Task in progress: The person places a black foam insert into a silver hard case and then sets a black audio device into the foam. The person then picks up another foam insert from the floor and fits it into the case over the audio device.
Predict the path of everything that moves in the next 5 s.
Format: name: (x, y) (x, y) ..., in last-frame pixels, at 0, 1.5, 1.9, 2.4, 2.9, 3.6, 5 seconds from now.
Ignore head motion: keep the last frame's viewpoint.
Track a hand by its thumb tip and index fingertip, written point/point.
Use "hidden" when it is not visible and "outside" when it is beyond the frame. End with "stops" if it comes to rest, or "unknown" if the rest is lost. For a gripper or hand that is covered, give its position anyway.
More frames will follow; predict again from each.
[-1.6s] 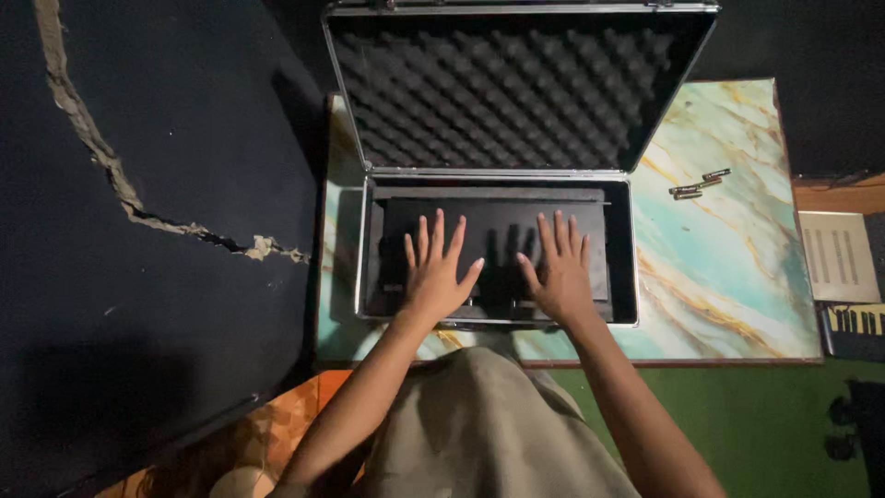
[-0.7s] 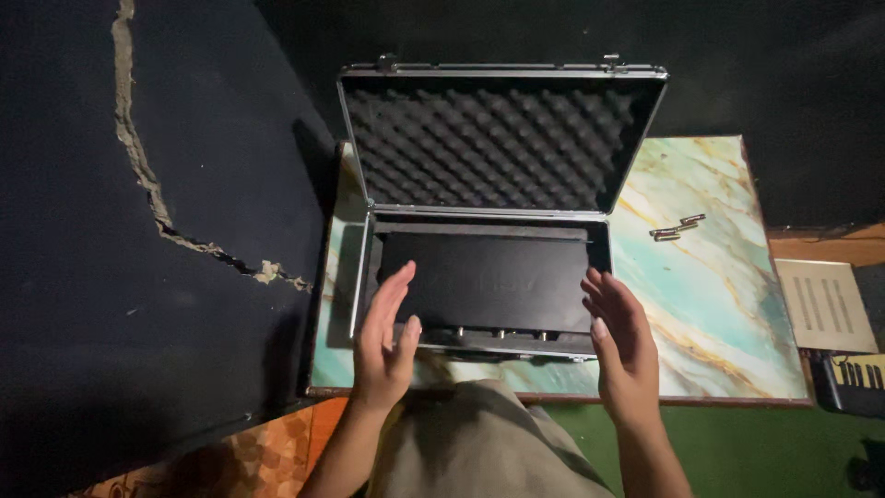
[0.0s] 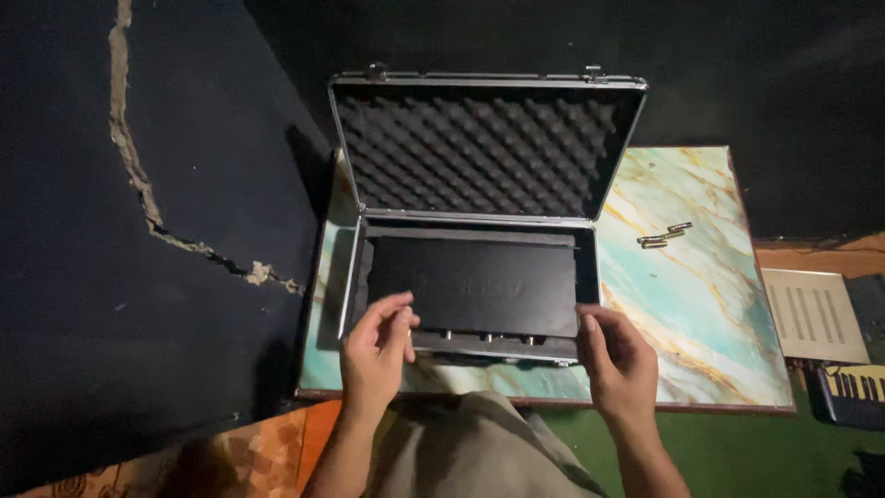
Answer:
left hand: (408, 313)/(409, 297) (522, 471)/(560, 445) outside outside outside outside outside
right hand: (586, 322)/(577, 311) outside outside outside outside outside outside

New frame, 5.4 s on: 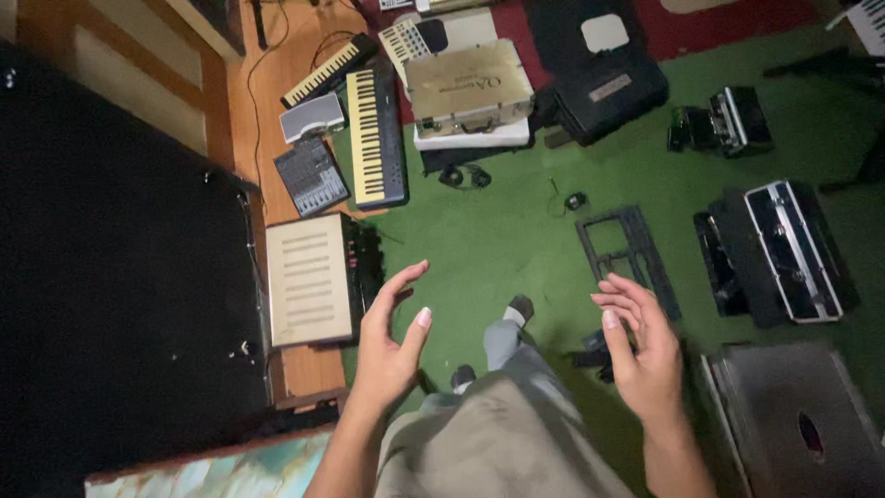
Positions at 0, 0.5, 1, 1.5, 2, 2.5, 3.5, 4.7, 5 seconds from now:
left hand: (425, 316)/(418, 270) (470, 190)/(464, 154) (519, 124)/(528, 95) (565, 155)/(588, 138) (651, 205)/(677, 199) (828, 226)/(857, 215) (878, 216)/outside (782, 298)/(800, 289) (760, 301)/(780, 293)
right hand: (606, 315)/(613, 279) (621, 205)/(626, 176) (637, 180)/(649, 161) (652, 277)/(680, 266) (697, 377)/(742, 371) outside outside (778, 432)/(803, 448) (781, 433)/(807, 448)

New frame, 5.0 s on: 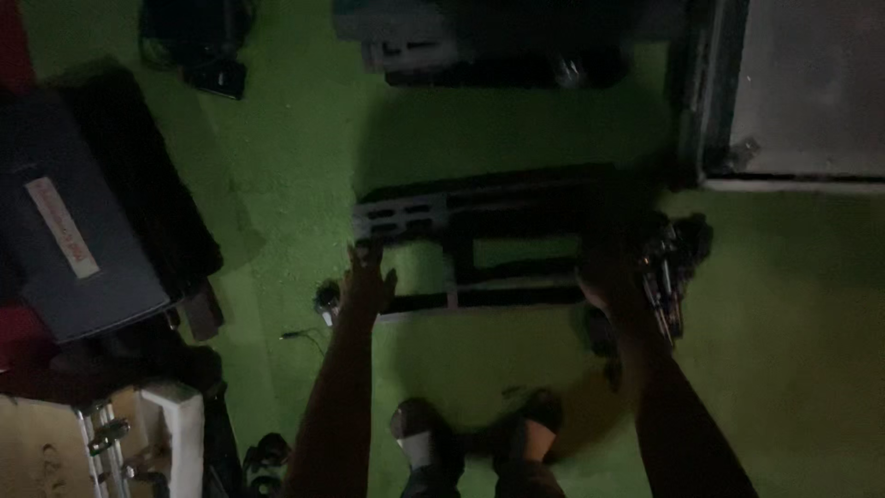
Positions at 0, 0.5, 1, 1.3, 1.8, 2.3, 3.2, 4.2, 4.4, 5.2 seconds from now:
dark foam insert with cut-out slots: (477, 252) (479, 246) (460, 213) (447, 265) (474, 457) outside outside outside outside outside
left hand: (394, 272)/(374, 239) (380, 274)/(371, 250) (337, 251)/(332, 236) (288, 305)/(249, 278) outside/(154, 435) outside outside outside/(190, 389) (304, 479)/(299, 374) outside
right hand: (579, 264)/(588, 231) (587, 260)/(584, 233) (585, 225)/(592, 207) (610, 233)/(644, 187) (747, 356)/(744, 298) outside/(872, 295) outside outside outside outside

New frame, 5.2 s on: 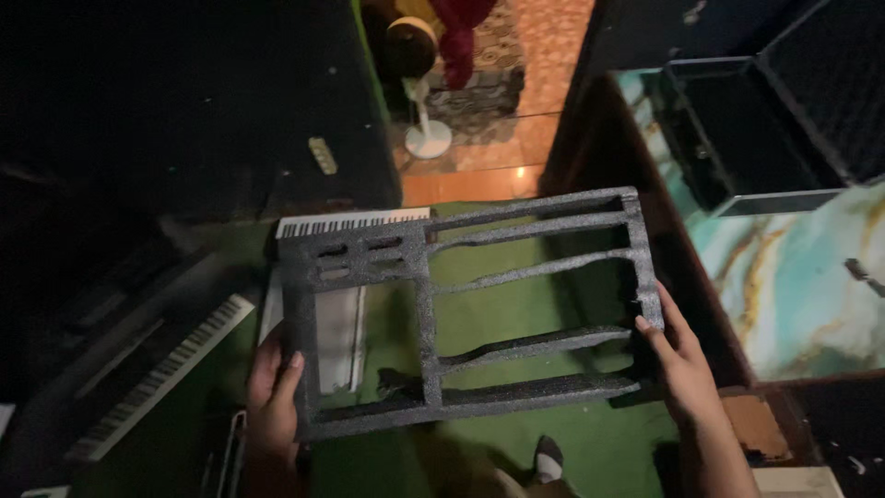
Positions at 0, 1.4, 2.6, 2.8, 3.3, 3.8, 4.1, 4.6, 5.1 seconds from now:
dark foam insert with cut-out slots: (467, 315) (559, 261) (510, 164) (507, 138) (507, 95) (498, 54) (494, 27) (504, 12) (533, 32)
left hand: (301, 355)/(296, 323) (398, 304)/(375, 267) (371, 193)/(354, 176) (375, 160)/(357, 148) (384, 108)/(368, 97) (386, 70)/(368, 66) (393, 33)/(378, 32) outside outside
right hand: (640, 320)/(651, 281) (733, 271)/(736, 238) (651, 157)/(656, 139) (645, 139)/(649, 128) (633, 104)/(638, 95) (611, 47)/(613, 55) (602, 26)/(604, 30) (607, 35)/(610, 43) (606, 82)/(625, 93)

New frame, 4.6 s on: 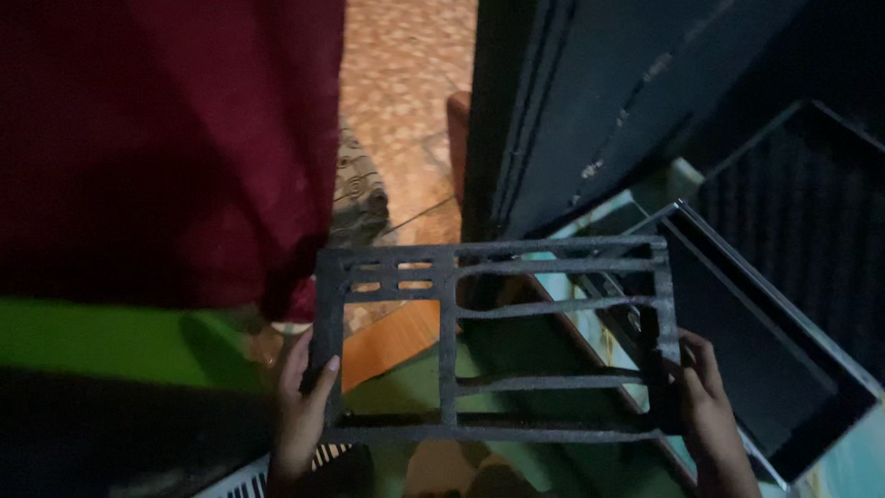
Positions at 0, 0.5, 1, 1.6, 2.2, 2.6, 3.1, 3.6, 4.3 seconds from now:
dark foam insert with cut-out slots: (495, 342) (556, 369) (628, 456) outside outside outside outside (761, 459) (804, 389)
left hand: (336, 357)/(319, 329) (413, 303)/(412, 272) (509, 309)/(521, 275) (542, 361)/(552, 316) (547, 359)/(556, 315) (545, 355)/(550, 316) (555, 362)/(562, 326) (625, 314)/(628, 276) (693, 274)/(688, 246)
right hand: (685, 367)/(677, 348) (730, 488)/(752, 477) outside outside outside outside outside outside outside

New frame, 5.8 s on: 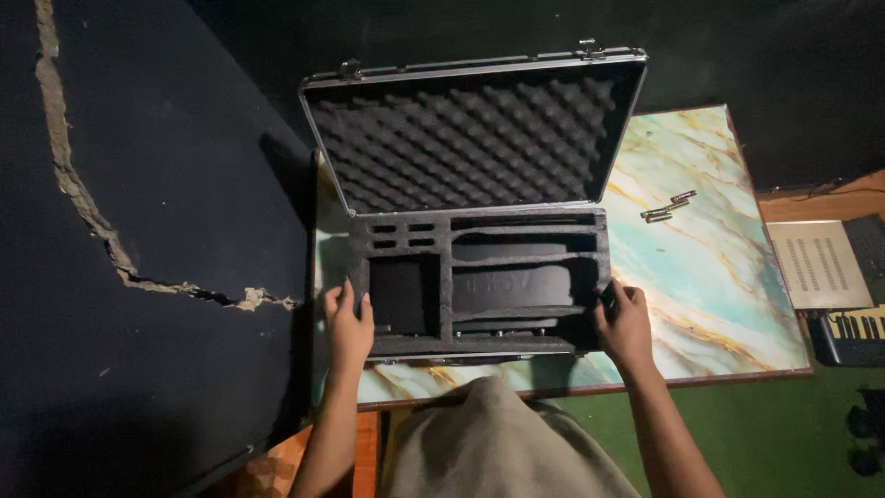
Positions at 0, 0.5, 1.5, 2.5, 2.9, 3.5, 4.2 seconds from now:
left hand: (366, 298)/(348, 281) (368, 297)/(349, 267) (459, 278)/(433, 237) (456, 276)/(428, 237) (447, 307)/(421, 264) (426, 324)/(404, 285) (446, 339)/(431, 299)
right hand: (598, 304)/(614, 279) (588, 310)/(609, 270) (547, 272)/(567, 234) (544, 271)/(563, 234) (544, 303)/(561, 261) (550, 313)/(568, 275) (549, 315)/(554, 287)

